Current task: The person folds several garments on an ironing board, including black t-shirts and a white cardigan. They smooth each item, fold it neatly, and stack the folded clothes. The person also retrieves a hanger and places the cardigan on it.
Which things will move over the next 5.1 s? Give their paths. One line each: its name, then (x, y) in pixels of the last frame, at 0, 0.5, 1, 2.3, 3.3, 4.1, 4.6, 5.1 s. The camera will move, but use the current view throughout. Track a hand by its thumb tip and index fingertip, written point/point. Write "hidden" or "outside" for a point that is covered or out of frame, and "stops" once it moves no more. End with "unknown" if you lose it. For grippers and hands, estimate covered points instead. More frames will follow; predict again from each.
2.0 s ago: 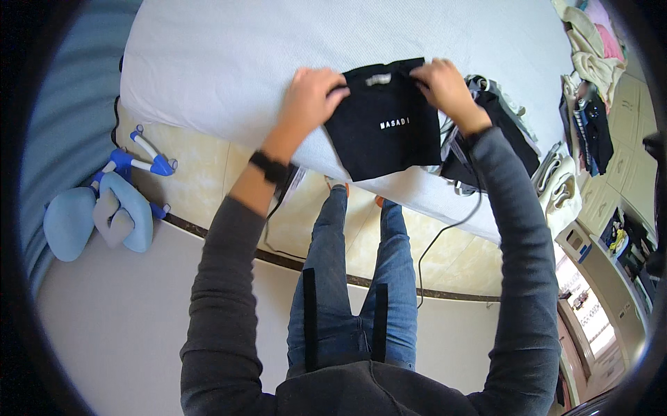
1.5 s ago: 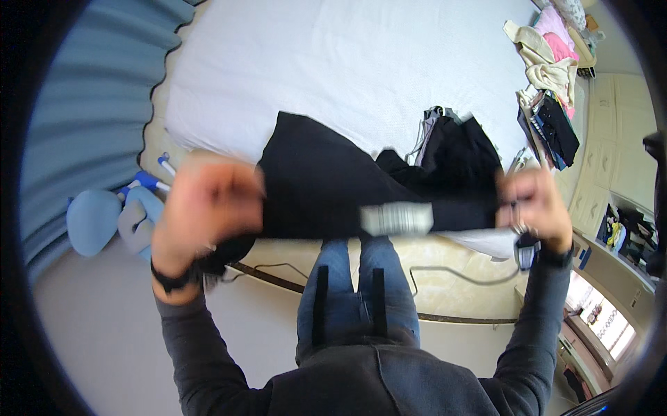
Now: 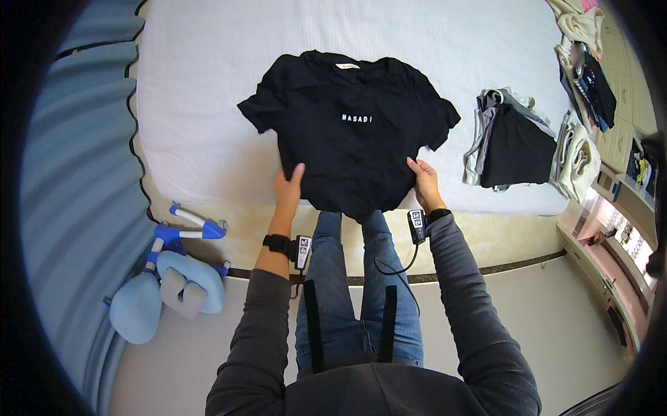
black t-shirt with white lettering: (348, 135) (352, 141) (352, 134) (350, 132) (346, 152) (353, 127) hidden hidden
left hand: (295, 166)/(284, 165) (293, 69)/(281, 67) (308, 53)/(296, 46) (288, 182)/(281, 184) (279, 200)/(277, 211) (260, 59)/(258, 59) unknown
right hand: (413, 159)/(411, 163) (404, 80)/(409, 71) (411, 67)/(415, 75) (417, 182)/(415, 185) (406, 200)/(399, 204) (452, 82)/(456, 85) unknown

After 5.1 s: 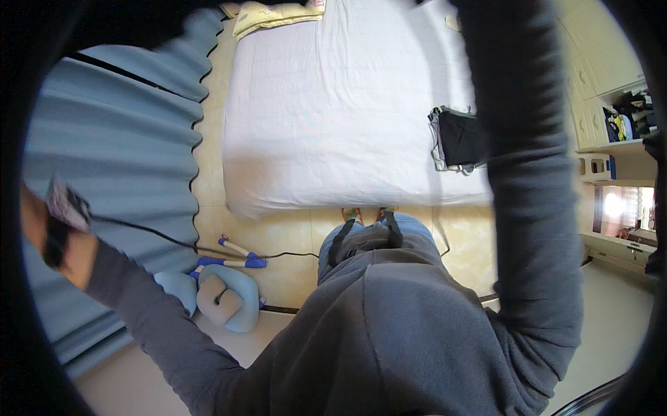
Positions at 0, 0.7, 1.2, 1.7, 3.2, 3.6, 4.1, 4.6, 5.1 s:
black t-shirt with white lettering: (130, 23) (91, 211) (328, 205) (488, 193) (501, 167) (476, 107) (364, 140) stops
left hand: (49, 124)/(47, 115) (153, 273)/(154, 278) (254, 149)/(256, 141) (302, 151)/(299, 148) (465, 99)/(464, 97) (410, 49)/(426, 54) (293, 113)/(302, 111) (323, 96)/(315, 96) (297, 152)/(290, 158)
right hand: outside (194, 194)/(188, 192) (412, 197)/(425, 199) (586, 194)/(580, 184) (572, 174)/(570, 170) (466, 178)/(464, 165) (318, 188)/(312, 176) (436, 147)/(439, 153) (425, 162)/(426, 168)

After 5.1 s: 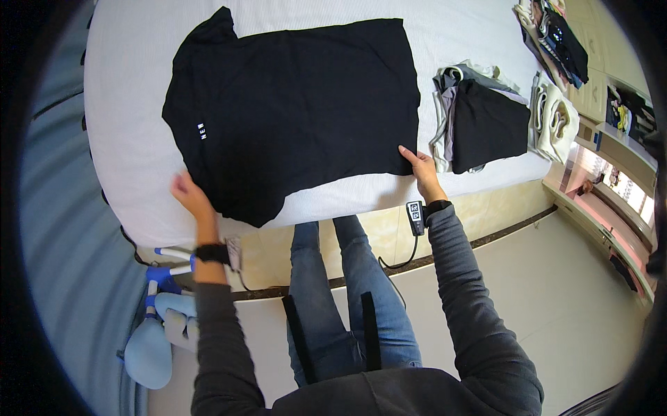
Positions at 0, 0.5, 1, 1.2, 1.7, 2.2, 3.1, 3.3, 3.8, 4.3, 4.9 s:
black t-shirt with white lettering: (294, 110) (296, 113) (293, 134) (282, 122) (286, 114) (288, 122) (272, 125) (272, 125) (272, 125) (281, 119) (295, 116)
left hand: (183, 169)/(177, 174) (240, 214)/(236, 218) (239, 225)/(223, 219) (184, 165)/(186, 155) (218, 183)/(213, 187) (218, 184)/(213, 195) (255, 171)/(235, 146) (264, 172)/(259, 144) (263, 178)/(256, 153) (218, 144)/(211, 142) (205, 62)/(200, 62)
right hand: (402, 150)/(403, 155) (404, 164)/(407, 168) (422, 171)/(418, 168) (435, 132)/(422, 133) (419, 120)/(415, 124) (414, 122)/(419, 131) (319, 162)/(311, 130) (314, 157)/(303, 129) (285, 179)/(267, 156) (271, 129)/(279, 129) (396, 42)/(393, 37)

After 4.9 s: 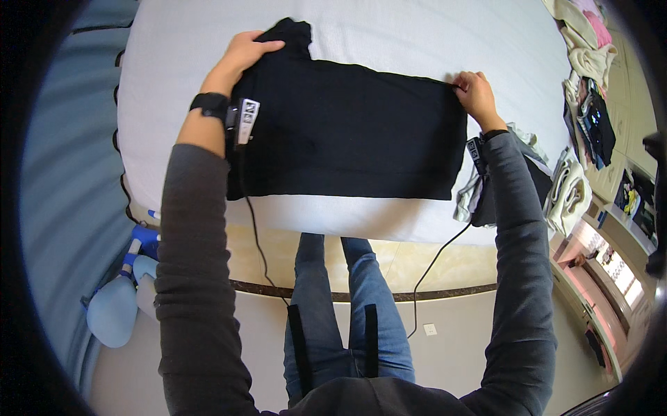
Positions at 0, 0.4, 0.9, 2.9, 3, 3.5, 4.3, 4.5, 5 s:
black t-shirt with white lettering: (349, 127) (347, 148) (329, 143) (405, 146) (400, 140) (406, 144) (408, 151) (408, 151) (402, 152)
left hand: (281, 42)/(272, 41) (249, 159)/(257, 155) (262, 140)/(246, 116) (459, 193)/(448, 161) (457, 194)/(455, 173) (393, 187)/(398, 161) (389, 133)/(407, 113) (370, 101)/(382, 76) (341, 123)/(325, 115)
right hand: (459, 89)/(458, 83) (459, 132)/(457, 127) (378, 128)/(383, 95) (457, 179)/(439, 168) (474, 188)/(455, 183) (462, 187)/(458, 188) (408, 165)/(425, 142) (411, 167)/(430, 147) (432, 183)/(460, 183)

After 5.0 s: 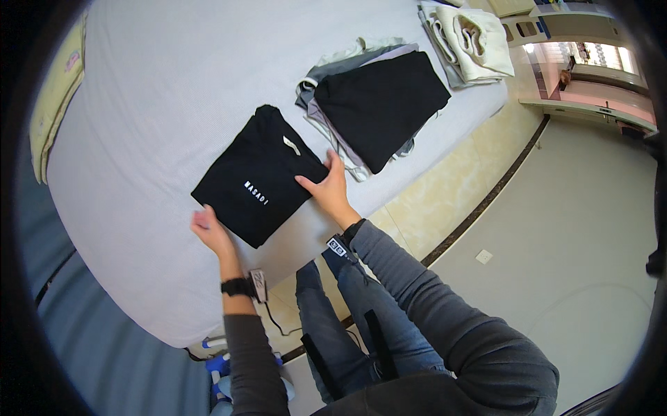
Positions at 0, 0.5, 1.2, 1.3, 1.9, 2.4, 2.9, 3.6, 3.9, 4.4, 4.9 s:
black t-shirt with white lettering: (261, 179) (269, 202) (556, 195) (583, 186) (603, 123) (604, 100) (581, 58) outside outside outside (490, 36)
left hand: (204, 206)/(197, 208) (241, 228)/(228, 207) (565, 198)/(554, 178) (590, 187)/(581, 168) (599, 147)/(595, 131) (597, 83)/(600, 94) (580, 60)/(573, 54) outside outside outside (503, 64)/(495, 81)
right hand: (298, 180)/(331, 149) (322, 201)/(320, 192) (562, 202)/(564, 187) (589, 189)/(592, 174) (608, 128)/(604, 115) (606, 98)/(602, 92) (583, 54)/(576, 49) outside outside outside (479, 12)/(459, 8)

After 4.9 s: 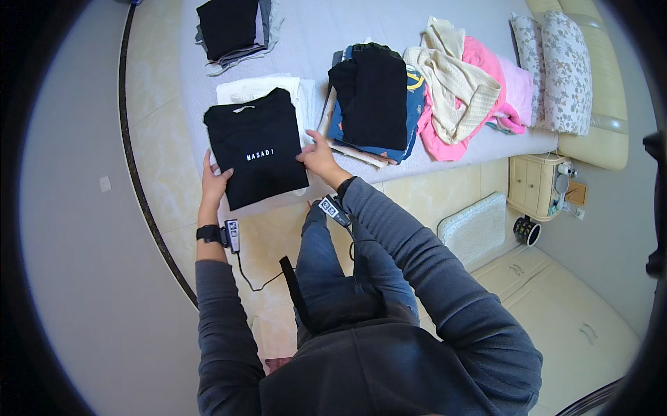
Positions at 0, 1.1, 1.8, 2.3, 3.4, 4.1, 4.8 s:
black t-shirt with white lettering: (256, 148) (269, 135) stops
black top with sequins: (371, 98) (386, 98) (472, 51) (422, 87) (369, 125) stops
left hand: (231, 170)/(216, 154) (352, 117)/(341, 110) outside outside (304, 116)/(300, 115) (301, 95)/(299, 101) (317, 94)/(311, 83)
right hand: (296, 158)/(301, 134) (422, 110)/(436, 100) (544, 79)/(525, 74) (510, 40)/(501, 44) (425, 125)/(425, 129) (429, 105)/(418, 107) (415, 114)/(416, 93)

